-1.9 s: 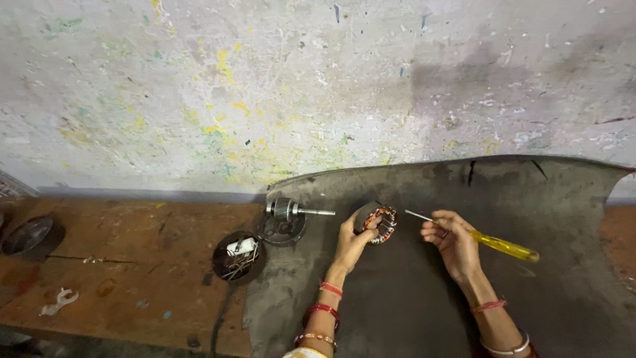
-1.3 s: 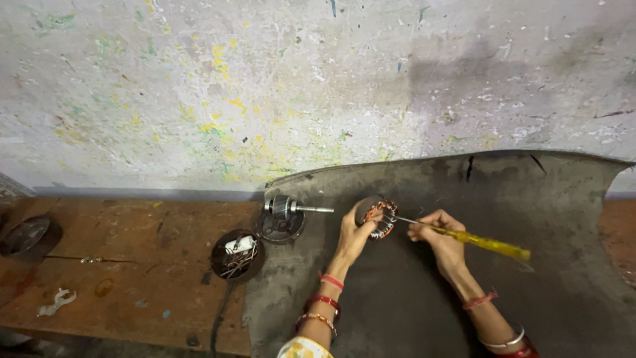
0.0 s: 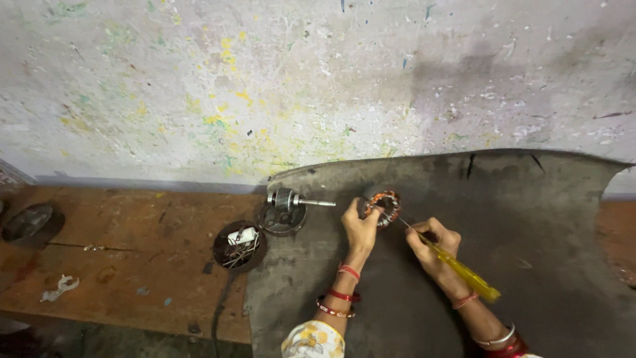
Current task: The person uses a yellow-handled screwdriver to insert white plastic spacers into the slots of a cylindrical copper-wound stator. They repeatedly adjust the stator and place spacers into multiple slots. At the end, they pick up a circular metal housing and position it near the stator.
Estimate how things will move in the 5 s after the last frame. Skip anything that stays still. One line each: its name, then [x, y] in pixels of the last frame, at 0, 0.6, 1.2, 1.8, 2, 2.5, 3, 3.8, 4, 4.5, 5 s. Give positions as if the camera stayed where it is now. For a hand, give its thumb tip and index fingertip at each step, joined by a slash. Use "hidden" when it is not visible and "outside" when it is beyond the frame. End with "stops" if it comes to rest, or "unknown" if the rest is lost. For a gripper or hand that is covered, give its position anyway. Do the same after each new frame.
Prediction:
yellow-handled screwdriver: [447, 260] [441, 254] [434, 259] [434, 257] [434, 258] [434, 257] [430, 258] [430, 258] [430, 258] [439, 256] [438, 256]
left hand: [379, 207]/[373, 205] [381, 212]/[375, 195] [376, 217]/[378, 196] stops
right hand: [411, 228]/[416, 231] [406, 226]/[409, 226] [402, 229]/[405, 230] [402, 229]/[406, 230] [402, 229]/[406, 230] [401, 229]/[406, 229] [399, 232]/[403, 228] [399, 230]/[404, 230] [399, 231]/[404, 230] [404, 226]/[407, 227] [406, 228]/[411, 228]

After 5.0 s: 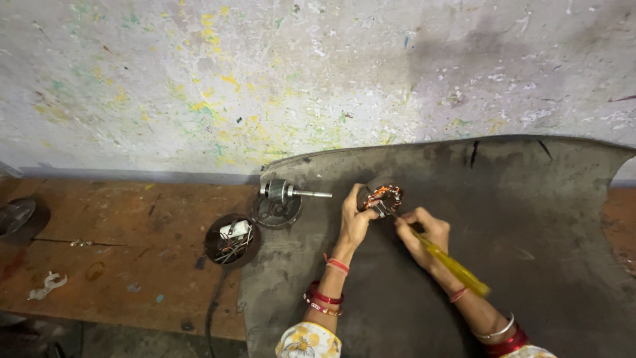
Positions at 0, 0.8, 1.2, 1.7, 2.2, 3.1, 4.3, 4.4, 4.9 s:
yellow-handled screwdriver: [436, 252] [443, 202] stops
left hand: [374, 214]/[374, 192] [383, 199]/[362, 189] [378, 199]/[363, 187] [378, 199]/[353, 187] [400, 211]/[385, 191] [374, 195]/[371, 193] [374, 200]/[372, 202] [374, 200]/[372, 202] [368, 196]/[369, 198]
right hand: [403, 220]/[408, 221] [434, 204]/[437, 216] [418, 210]/[430, 180] [404, 205]/[411, 191] [405, 214]/[406, 210] [389, 221]/[392, 212] [382, 219]/[384, 213] [381, 219]/[383, 212] [424, 209]/[423, 207]

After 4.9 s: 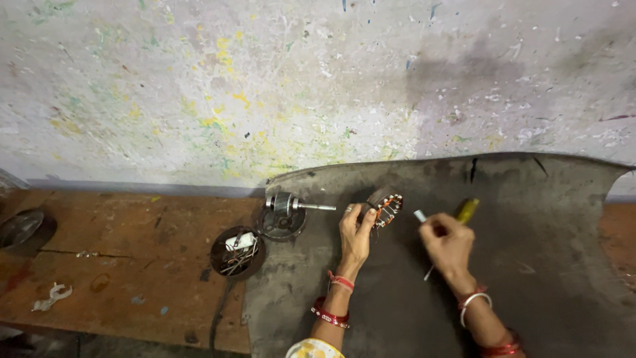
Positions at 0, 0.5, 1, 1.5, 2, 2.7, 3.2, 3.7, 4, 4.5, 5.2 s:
yellow-handled screwdriver: [458, 223] [458, 223] [458, 223] [476, 236] [462, 248] [411, 274] [413, 272] [409, 272] [407, 272] [411, 269] [419, 263]
white plastic spacer: [419, 216] [433, 212] [430, 220] stops
left hand: [372, 210]/[373, 211] [371, 210]/[371, 208] [368, 209]/[368, 203] [379, 213]/[371, 208] [378, 213]/[363, 200] stops
right hand: [428, 223]/[427, 221] [443, 217]/[449, 215] [464, 224]/[499, 241] [485, 221]/[484, 226] [444, 227]/[445, 236] [394, 243]/[401, 239] [392, 246]/[399, 245] [390, 246]/[397, 244] [390, 246]/[398, 245] [391, 247]/[398, 244] [394, 242]/[402, 240]

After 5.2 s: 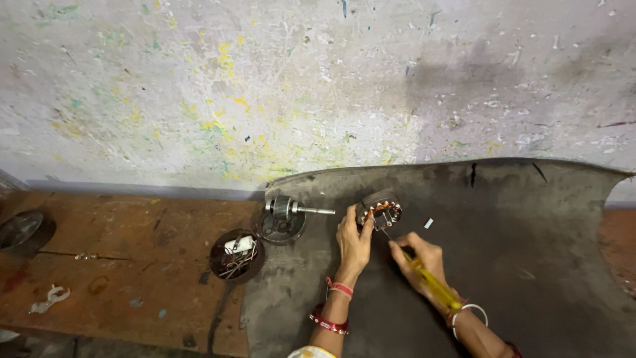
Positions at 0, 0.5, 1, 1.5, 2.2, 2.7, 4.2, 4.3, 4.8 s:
yellow-handled screwdriver: [417, 266] [440, 263] [430, 259] [420, 260] [431, 263] [407, 255] [437, 239] [441, 237] [455, 237]
white plastic spacer: hidden hidden hidden hidden hidden hidden [420, 220] [425, 217] [432, 230]
left hand: [371, 217]/[362, 205] [374, 219]/[363, 207] [391, 229]/[375, 222] [368, 226]/[362, 216] [373, 220]/[363, 200] stops
right hand: [392, 245]/[400, 243] [419, 236]/[414, 241] [410, 233]/[411, 229] [397, 237]/[411, 229] [418, 235]/[418, 233] [399, 237]/[399, 232] [429, 224]/[436, 227] [434, 222]/[438, 225] [450, 212]/[454, 209]

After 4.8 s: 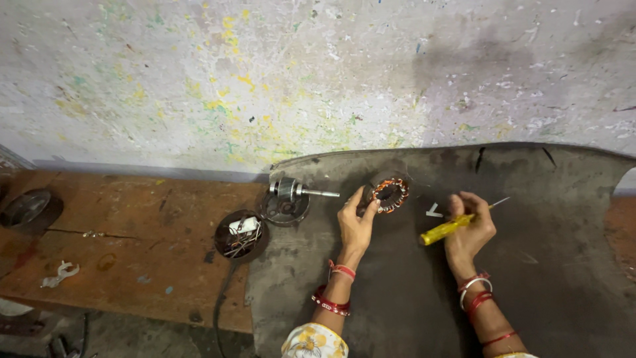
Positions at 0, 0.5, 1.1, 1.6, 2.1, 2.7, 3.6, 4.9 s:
yellow-handled screwdriver: [461, 222] [452, 249] [415, 254] [414, 253] [414, 253] [414, 253] [410, 251] [421, 232]
left hand: [376, 201]/[367, 186] [373, 201]/[364, 186] [372, 201]/[362, 185] [371, 201]/[362, 186] [371, 200]/[362, 186] [372, 201]/[363, 186] [373, 201]/[364, 186] [385, 217]/[392, 197]
right hand: [457, 197]/[461, 194] [440, 212]/[444, 208] [391, 231]/[400, 231] [393, 230]/[400, 230] [391, 231]/[399, 230] [392, 231]/[400, 230] [389, 230]/[395, 230] [396, 217]/[416, 206]

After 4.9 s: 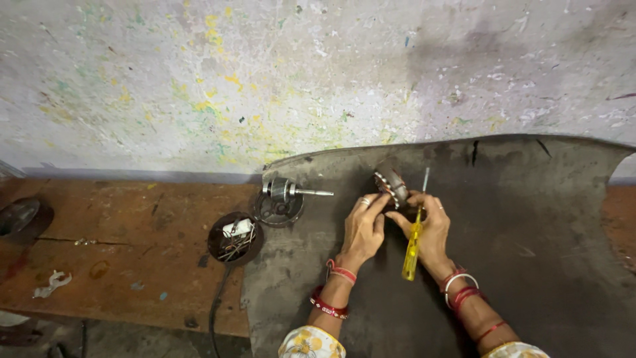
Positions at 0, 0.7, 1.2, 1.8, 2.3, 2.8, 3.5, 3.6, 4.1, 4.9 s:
copper-wound stator: [391, 186] [395, 191] [386, 192] [383, 192] [382, 193] [382, 194] [383, 192] [383, 192] [387, 198] [386, 215]
yellow-handled screwdriver: [416, 228] [430, 223] [445, 224] [424, 249] [416, 250] [415, 250] [417, 253] [434, 255] [433, 226] [415, 213]
left hand: [380, 214]/[387, 194] [380, 198]/[375, 177] [373, 194]/[361, 178] [371, 195]/[360, 177] [371, 195]/[361, 177] [370, 194]/[360, 177] [370, 194]/[362, 176] [370, 194]/[361, 175] [366, 198]/[367, 175] [372, 209]/[376, 189]
right hand: [391, 213]/[411, 202] [412, 201]/[422, 198] [437, 196]/[438, 183] [404, 216]/[412, 218] [394, 223]/[405, 230] [393, 223]/[405, 229] [398, 222]/[406, 229] [413, 220]/[419, 225] [432, 196]/[427, 188] [409, 201]/[407, 190]

